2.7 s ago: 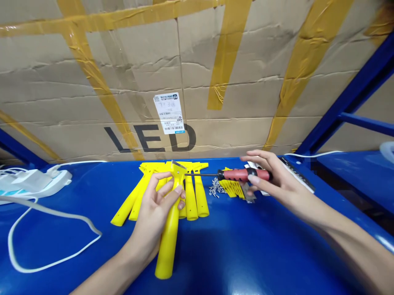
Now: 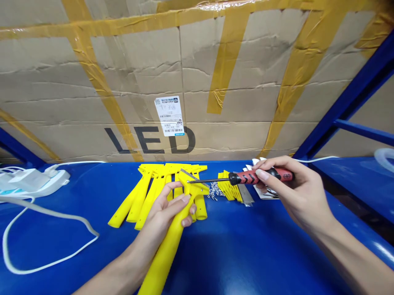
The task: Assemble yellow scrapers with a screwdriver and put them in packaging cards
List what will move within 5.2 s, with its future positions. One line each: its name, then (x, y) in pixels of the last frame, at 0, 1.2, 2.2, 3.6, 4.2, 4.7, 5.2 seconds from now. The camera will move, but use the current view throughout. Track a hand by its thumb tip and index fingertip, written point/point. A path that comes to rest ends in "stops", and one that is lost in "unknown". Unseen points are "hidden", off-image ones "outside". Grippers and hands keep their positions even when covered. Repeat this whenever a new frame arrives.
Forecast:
red and black screwdriver: (243, 178) (237, 176) (235, 175) (235, 177) (238, 177) (234, 176) (235, 179)
right hand: (257, 173)/(261, 171) (266, 170)/(259, 157) (262, 172)/(256, 157) (264, 165)/(262, 162) (267, 167)/(260, 158) (259, 176)/(253, 158) (264, 164)/(260, 171)

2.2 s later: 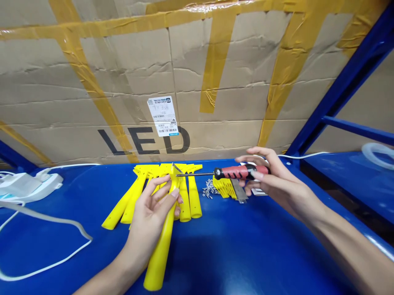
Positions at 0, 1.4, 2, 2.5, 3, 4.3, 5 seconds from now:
yellow scraper with blade: (166, 227) (169, 226) (172, 229) (166, 225) (166, 228) (167, 229) (159, 218)
left hand: (187, 190)/(172, 181) (185, 190)/(172, 183) (188, 192)/(176, 186) (185, 191)/(171, 184) (184, 188)/(169, 182) (186, 193)/(176, 186) (174, 178)/(165, 169)
right hand: (252, 168)/(246, 154) (253, 161)/(252, 159) (257, 163)/(251, 155) (249, 172)/(244, 155) (253, 160)/(251, 168) (242, 175)/(244, 173) (236, 172)/(232, 172)

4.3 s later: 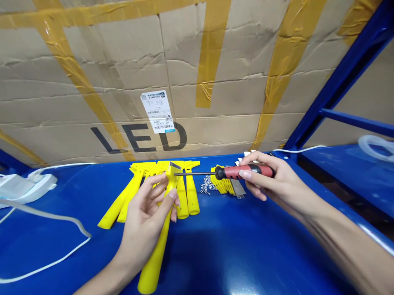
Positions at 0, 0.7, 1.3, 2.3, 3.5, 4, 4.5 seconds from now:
yellow scraper with blade: (163, 228) (155, 217) (157, 222) (191, 212) (201, 176) (186, 179) (176, 177)
red and black screwdriver: (227, 172) (226, 166) (249, 200) (243, 215) stops
black and white packaging card: hidden hidden hidden (261, 165) (237, 170) (227, 205) (231, 174)
left hand: (182, 190)/(171, 184) (169, 175)/(161, 166) (174, 177)/(172, 187) (205, 166)/(215, 171) (193, 161)/(191, 165) (176, 163)/(173, 167) (165, 165)/(163, 163)
right hand: (240, 170)/(241, 169) (233, 167)/(229, 167) (243, 206)/(235, 198) (258, 164)/(252, 169) (254, 157)/(245, 156) (230, 192)/(220, 184) (232, 179)/(240, 181)

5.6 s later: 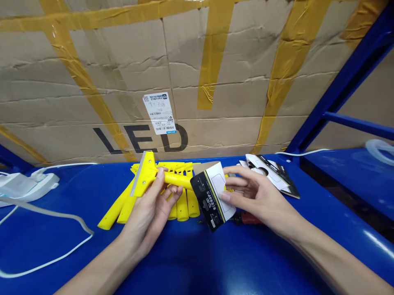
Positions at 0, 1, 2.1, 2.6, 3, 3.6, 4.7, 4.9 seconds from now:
yellow scraper with blade: (174, 179) (190, 184) (181, 202) (74, 194) (55, 215) (74, 205) (64, 207) (64, 207)
black and white packaging card: (214, 195) (209, 201) (180, 154) (127, 139) (98, 175) (102, 178) (96, 176) (96, 176)
left hand: (164, 171)/(168, 169) (175, 172)/(176, 165) (153, 161)/(182, 160) (108, 174)/(115, 186) (75, 204)/(75, 206) (84, 194)/(90, 184) (130, 181)/(133, 181) (142, 176)/(140, 174)
right hand: (218, 195)/(218, 175) (215, 209)/(215, 182) (181, 151)/(186, 147) (126, 141)/(140, 134) (102, 168)/(108, 170) (103, 173)/(109, 170) (164, 165)/(165, 165) (166, 173)/(166, 171)

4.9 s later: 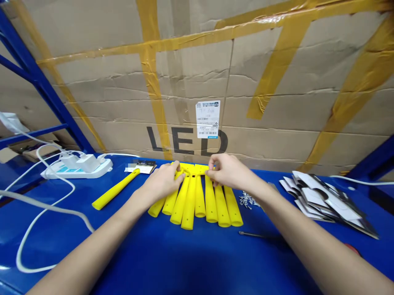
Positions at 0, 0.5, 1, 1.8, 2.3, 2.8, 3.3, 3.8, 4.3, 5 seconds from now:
yellow scraper handle: (190, 201) (191, 202) (209, 197) (241, 188) (237, 190) (233, 190) (231, 190) (226, 188) (217, 184) (216, 182)
metal scraper blade: hidden hidden hidden hidden hidden (285, 203) (289, 202) (282, 178) (277, 176) (257, 181)
left hand: (184, 173)/(180, 171) (174, 171)/(172, 177) (185, 164)/(179, 176) (260, 192)/(252, 185) (259, 194)/(250, 195) (256, 196)/(248, 192) (253, 196)/(244, 191) (246, 193)/(238, 188) (234, 190)/(227, 190) (231, 189)/(225, 186)
right hand: (208, 174)/(208, 173) (186, 181)/(188, 173) (202, 170)/(209, 162) (305, 186)/(302, 184) (282, 195)/(283, 194) (285, 198)/(282, 196) (287, 195)/(279, 190) (278, 181)/(271, 160) (256, 173)/(278, 168) (249, 178)/(258, 173)

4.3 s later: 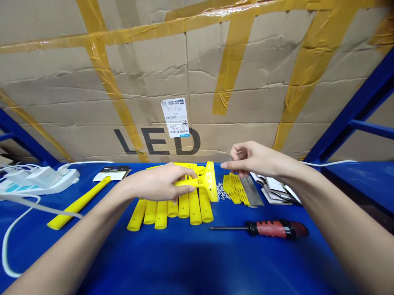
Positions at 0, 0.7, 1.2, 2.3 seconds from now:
yellow scraper handle: (183, 184) (181, 183) (181, 183) (180, 232)
metal scraper blade: (238, 170) (220, 177) (215, 179) (231, 244)
left hand: (198, 189)/(196, 188) (195, 188)/(192, 185) (196, 188)/(194, 189) (190, 241)/(191, 231)
right hand: (220, 169)/(239, 162) (210, 175)/(221, 168) (205, 177)/(211, 173) (222, 228)/(229, 233)

